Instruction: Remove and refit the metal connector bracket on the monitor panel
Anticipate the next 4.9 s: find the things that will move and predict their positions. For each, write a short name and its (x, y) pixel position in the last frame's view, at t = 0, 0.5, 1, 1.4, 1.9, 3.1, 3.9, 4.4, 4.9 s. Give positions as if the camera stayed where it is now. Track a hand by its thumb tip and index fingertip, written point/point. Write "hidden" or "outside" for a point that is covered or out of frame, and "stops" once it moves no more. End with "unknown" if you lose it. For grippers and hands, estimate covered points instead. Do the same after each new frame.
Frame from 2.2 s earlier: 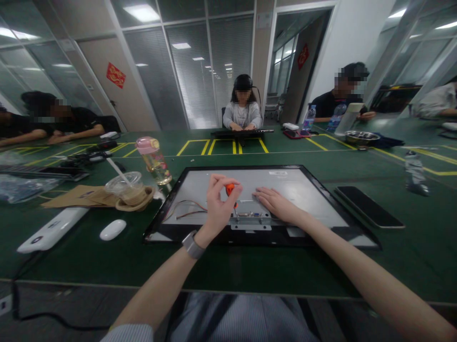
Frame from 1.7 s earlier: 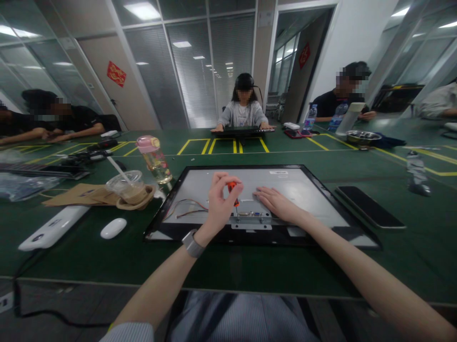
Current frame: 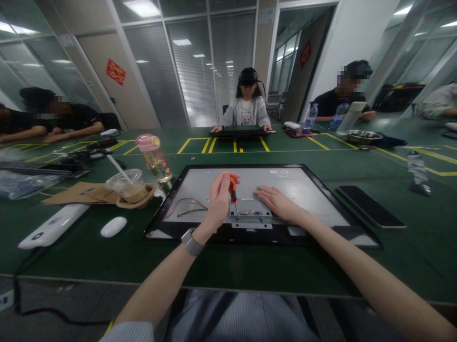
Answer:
left hand: (230, 174)/(240, 179) (232, 175)/(240, 180) (232, 177)/(243, 176) (244, 184)/(245, 183) (241, 182)/(243, 181) (235, 179)/(243, 173) (234, 180)/(245, 176) (241, 184)/(244, 181) (239, 181)/(239, 178)

